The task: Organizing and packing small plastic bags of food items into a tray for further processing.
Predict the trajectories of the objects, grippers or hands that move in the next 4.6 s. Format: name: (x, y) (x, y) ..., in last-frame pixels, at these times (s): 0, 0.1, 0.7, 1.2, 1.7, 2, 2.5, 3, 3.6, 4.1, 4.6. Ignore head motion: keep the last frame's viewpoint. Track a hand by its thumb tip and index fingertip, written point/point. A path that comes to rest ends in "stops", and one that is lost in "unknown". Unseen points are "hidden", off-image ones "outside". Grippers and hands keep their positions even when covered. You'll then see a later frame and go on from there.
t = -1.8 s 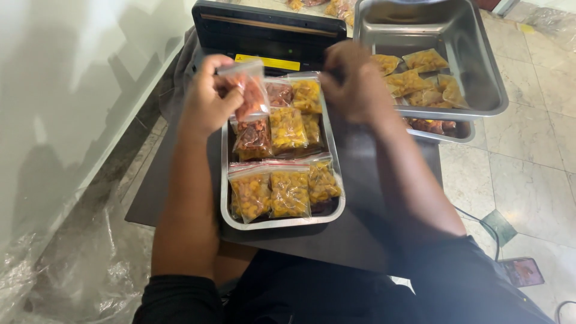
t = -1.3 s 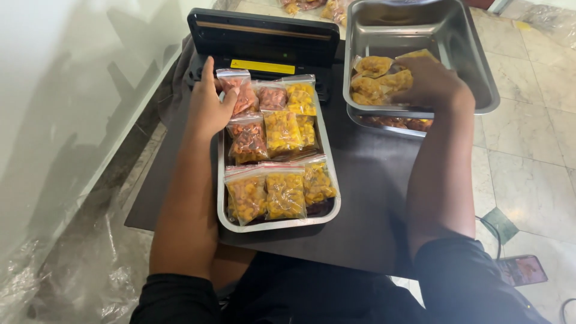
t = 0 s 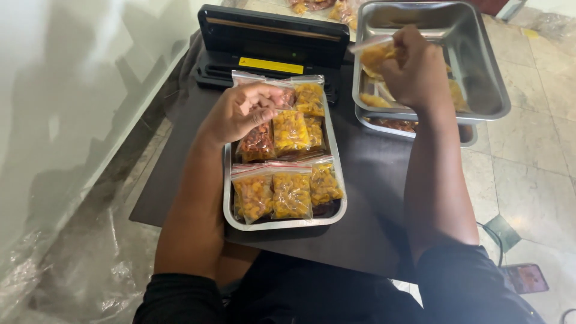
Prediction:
zip bag of yellow food: (378, 57) (360, 52) (261, 109) (258, 131) stops
zip bag of yellow food: (407, 86) (407, 86) (407, 86) (407, 86) (407, 86) (390, 92) (401, 100) (409, 47) (271, 98) (266, 153) (256, 179)
left hand: (274, 112)/(281, 92) (277, 115)/(284, 86) (263, 108)/(253, 113) (256, 120)/(236, 93) (259, 121)/(247, 98) (252, 92)/(238, 85) (248, 88)/(237, 86) (250, 103)/(247, 93) (272, 116)/(269, 87) (216, 76)/(227, 63) (201, 67)/(208, 60)
right hand: (388, 68)/(389, 52) (358, 70)/(361, 52) (278, 120)/(281, 105) (313, 103)/(309, 93) (394, 104)/(401, 76) (393, 109)/(393, 96) (392, 115)/(404, 89) (384, 67)/(410, 59) (276, 121)/(293, 71) (270, 162)/(273, 154) (262, 172)/(259, 160)

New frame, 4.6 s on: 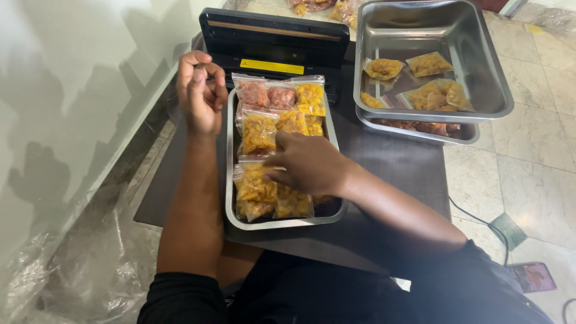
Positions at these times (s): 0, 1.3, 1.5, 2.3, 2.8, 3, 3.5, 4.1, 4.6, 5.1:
zip bag of yellow food: (256, 181) (244, 192) (247, 187) (248, 192) (252, 186) stops
zip bag of yellow food: (455, 96) (455, 96) (455, 96) (455, 96) (455, 96) (455, 96) (451, 86) (269, 119) (285, 121) (296, 185)
left hand: (201, 71)/(207, 64) (199, 71)/(204, 63) (201, 72)/(205, 63) (194, 77)/(194, 66) (195, 73)/(197, 65) (200, 73)/(202, 63) (205, 74)/(209, 66) (270, 123)/(271, 104) (266, 112)/(265, 100) (245, 81)/(239, 83)
right hand: (262, 174)/(260, 162) (269, 215)/(249, 196) (256, 206)/(257, 191) (248, 204)/(259, 199) (320, 113)/(315, 91) (422, 60)/(439, 42) (464, 72)/(454, 61) (287, 121)/(285, 98) (291, 138)/(289, 118) (287, 171)/(285, 166)

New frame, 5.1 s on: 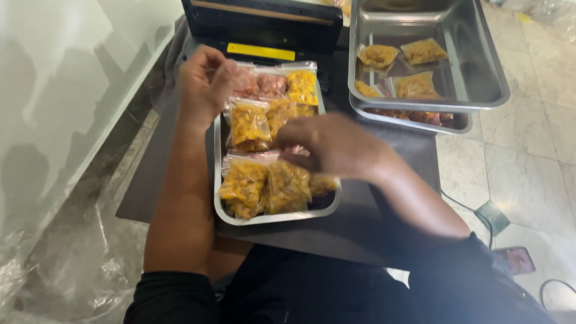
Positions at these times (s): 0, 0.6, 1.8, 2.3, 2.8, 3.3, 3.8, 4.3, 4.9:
zip bag of yellow food: (368, 89) (368, 89) (368, 89) (368, 89) (361, 93) (365, 94) (338, 80) (255, 102) (264, 114)
left hand: (232, 64)/(226, 67) (217, 52)/(211, 69) (215, 51)/(209, 62) (216, 52)/(211, 62) (214, 52)/(208, 62) (204, 47)/(204, 60) (240, 93)/(253, 93) (249, 109)/(261, 90) (263, 112)/(255, 112)
right hand: (279, 162)/(276, 157) (251, 203)/(244, 183) (363, 57)/(389, 7) (368, 90)/(368, 76) (363, 97)/(366, 83) (374, 99)/(376, 96) (334, 70)/(329, 54) (267, 124)/(273, 89) (270, 126)/(271, 85)

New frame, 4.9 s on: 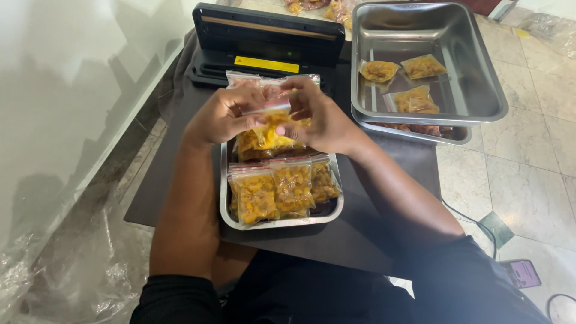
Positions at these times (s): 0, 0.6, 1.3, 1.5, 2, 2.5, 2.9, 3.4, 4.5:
zip bag of yellow food: (271, 124) (328, 187) (325, 181) stops
zip bag of yellow food: (413, 101) (413, 101) (413, 101) (403, 101) (402, 51) (294, 124) (289, 134) (282, 130) (281, 129)
left hand: (270, 123)/(263, 123) (235, 84)/(250, 76) (227, 82)/(248, 87) (225, 83)/(247, 86) (235, 97)/(253, 84) (245, 84)/(251, 78) (253, 88)/(249, 87) (243, 101)/(235, 104) (248, 90)/(241, 99)
right hand: (277, 135)/(279, 97) (325, 164)/(324, 162) (391, 95)/(402, 87) (401, 111)/(394, 90) (387, 45)/(405, 60) (280, 105)/(302, 93) (291, 130)/(292, 125) (277, 131)/(283, 130) (370, 110)/(367, 97)

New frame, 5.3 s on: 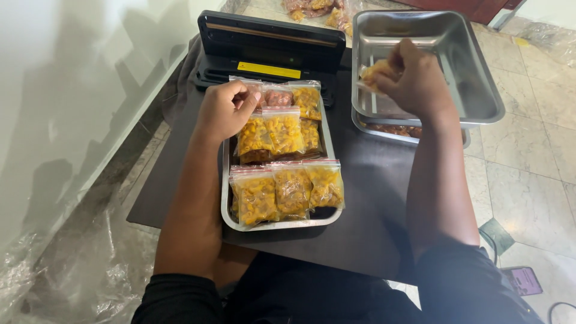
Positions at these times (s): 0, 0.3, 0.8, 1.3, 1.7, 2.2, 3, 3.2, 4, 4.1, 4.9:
zip bag of yellow food: (376, 76) (317, 103) (310, 127) (311, 131) stops
zip bag of yellow food: (383, 76) (383, 76) (383, 76) (383, 76) (378, 85) (379, 81) (376, 83) (376, 83) (397, 40) (415, 18) (373, 99)
zip bag of yellow food: (425, 72) (425, 72) (425, 72) (425, 72) (425, 72) (425, 72) (425, 72) (425, 72) (449, 24) (474, 9) (393, 115)
deep stainless steel pan: (425, 67) (425, 67) (425, 67) (425, 67) (425, 67) (425, 67) (425, 67) (418, 67) (449, 42) (464, 30) (428, 71)
right hand: (372, 83)/(390, 75) (323, 109)/(327, 98) (316, 113)/(312, 107) (368, 88)/(382, 57) (370, 108)/(385, 86) (361, 126)/(369, 88) (427, 44)/(446, 26) (456, 74)/(494, 86) (508, 57)/(521, 67) (526, 50)/(538, 49) (480, 98)/(494, 104)

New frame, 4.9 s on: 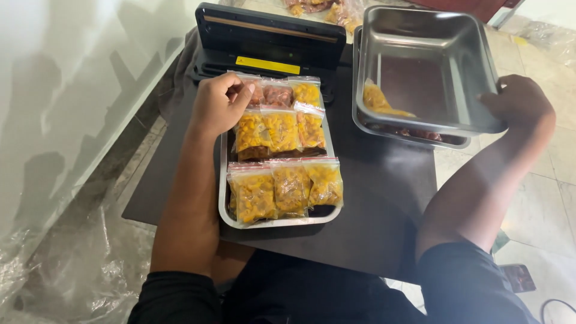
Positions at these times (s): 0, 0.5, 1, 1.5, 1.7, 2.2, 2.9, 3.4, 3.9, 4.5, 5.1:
zip bag of yellow food: (373, 96) (370, 97) (387, 92) (375, 88) (370, 97) (369, 101) (315, 130) stops
zip bag of yellow food: (394, 112) (394, 113) (394, 114) (394, 114) (394, 114) (394, 114) (394, 114) (394, 114) hidden hidden (318, 79)
left hand: (253, 87)/(239, 100) (252, 87)/(243, 99) (252, 87)/(245, 98) (254, 89)/(246, 99) (253, 87)/(246, 99) (252, 88)/(245, 99) (250, 88)/(243, 99) (250, 86)/(243, 97) (249, 85)/(243, 97) (252, 87)/(245, 98) (276, 125)/(278, 91)
right hand: (481, 97)/(495, 103) (369, 101)/(369, 76) (379, 101)/(395, 83) (376, 103)/(384, 69) (370, 114)/(369, 91) (366, 112)/(373, 100) (316, 128)/(311, 111) (317, 130)/(312, 131) (367, 105)/(368, 87) (366, 106)/(373, 106) (326, 79)/(352, 89)

